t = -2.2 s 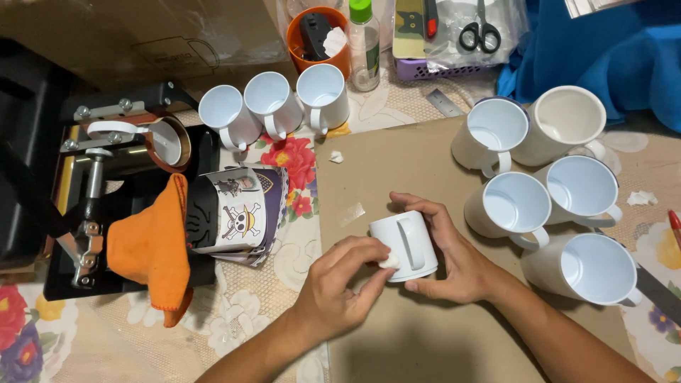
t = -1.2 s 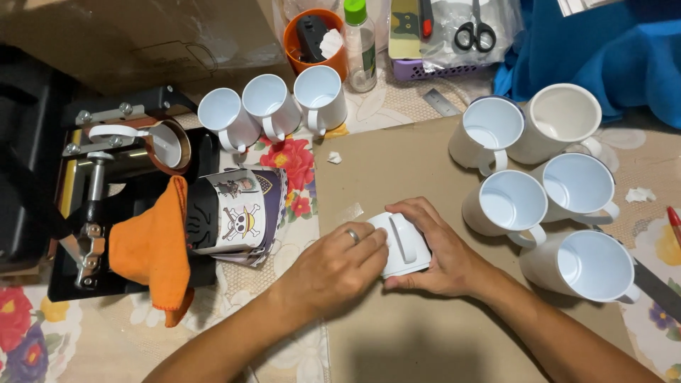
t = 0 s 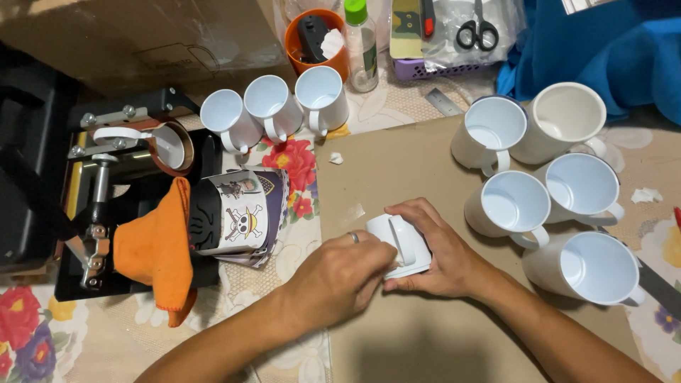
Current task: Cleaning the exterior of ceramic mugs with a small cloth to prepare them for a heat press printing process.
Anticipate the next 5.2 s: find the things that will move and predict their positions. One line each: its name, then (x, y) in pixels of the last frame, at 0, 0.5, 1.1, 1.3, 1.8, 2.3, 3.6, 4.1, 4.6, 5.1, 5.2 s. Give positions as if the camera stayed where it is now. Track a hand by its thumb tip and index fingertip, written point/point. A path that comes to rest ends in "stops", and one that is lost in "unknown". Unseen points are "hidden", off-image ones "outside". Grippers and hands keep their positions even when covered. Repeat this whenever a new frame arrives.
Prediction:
white ceramic mug: (401, 245) (403, 247) (402, 247) (404, 247) (404, 246) (402, 248) (411, 248) (415, 254) (411, 251) stops
left hand: (392, 264)/(385, 262) (390, 265)/(391, 256) (388, 269)/(389, 257) (386, 266)/(383, 249) (385, 268)/(385, 249) (389, 270)/(387, 252) (388, 247)/(411, 227) (386, 256)/(410, 226) (388, 251)/(412, 219) (385, 240)/(403, 218) (386, 247)/(405, 223)
right hand: (388, 290)/(388, 213) (388, 293)/(388, 212) (388, 287)/(387, 212) (387, 293)/(388, 213) (386, 291)/(387, 213) (387, 289)/(387, 212) (385, 273)/(395, 214) (387, 272)/(394, 210) (384, 276)/(395, 212) stops

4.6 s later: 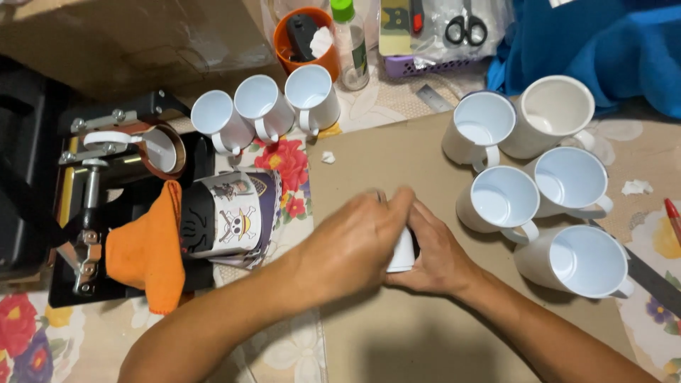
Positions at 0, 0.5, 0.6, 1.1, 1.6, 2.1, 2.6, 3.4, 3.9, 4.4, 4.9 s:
small white cloth wad: hidden hidden hidden hidden hidden hidden hidden (309, 168) (343, 216) (358, 240) (378, 270)
left hand: (377, 250)/(400, 218) (374, 239)/(391, 218) (375, 246)/(393, 222) (377, 240)/(400, 219) (383, 248)/(396, 224) (367, 234)/(388, 210) (379, 248)/(399, 217) (312, 181)/(255, 160) (342, 228)/(314, 205) (395, 266)/(408, 260) (384, 284)/(351, 303)
right hand: (376, 275)/(385, 211) (376, 277)/(384, 213) (377, 278)/(385, 215) (378, 271)/(383, 205) (379, 272)/(385, 215) (370, 281)/(383, 210) (378, 271)/(384, 212) (376, 284)/(396, 212) (382, 298)/(405, 215) (392, 283)/(413, 219) (387, 297)/(426, 211)

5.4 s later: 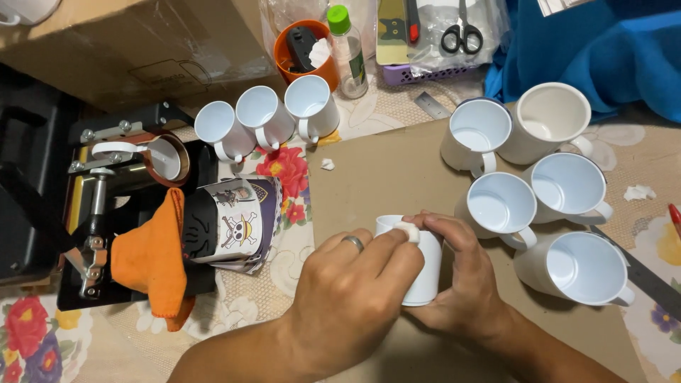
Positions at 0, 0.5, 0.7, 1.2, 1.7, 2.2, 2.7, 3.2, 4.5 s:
white ceramic mug: (415, 263) (411, 261) (412, 262) (431, 290) (430, 276) (426, 270) (428, 263) (407, 238) (237, 104)
small white cloth wad: (408, 231) (376, 363) (325, 296) (329, 270) (330, 272) (313, 236) (367, 274) (359, 313) (359, 313)
left hand: (405, 242)/(399, 270) (368, 367)/(312, 360) (318, 310)/(269, 305) (322, 278)/(285, 277) (322, 283)/(292, 285) (311, 250)/(282, 233) (363, 278)/(349, 256) (366, 302)/(353, 270) (230, 145)/(212, 176)
right hand: (392, 281)/(429, 219) (388, 303)/(440, 216) (390, 312)/(439, 215) (436, 365)/(460, 220) (452, 365)/(448, 205) (440, 347)/(448, 199) (453, 337)/(436, 192) (390, 267)/(436, 205) (381, 285)/(414, 199)

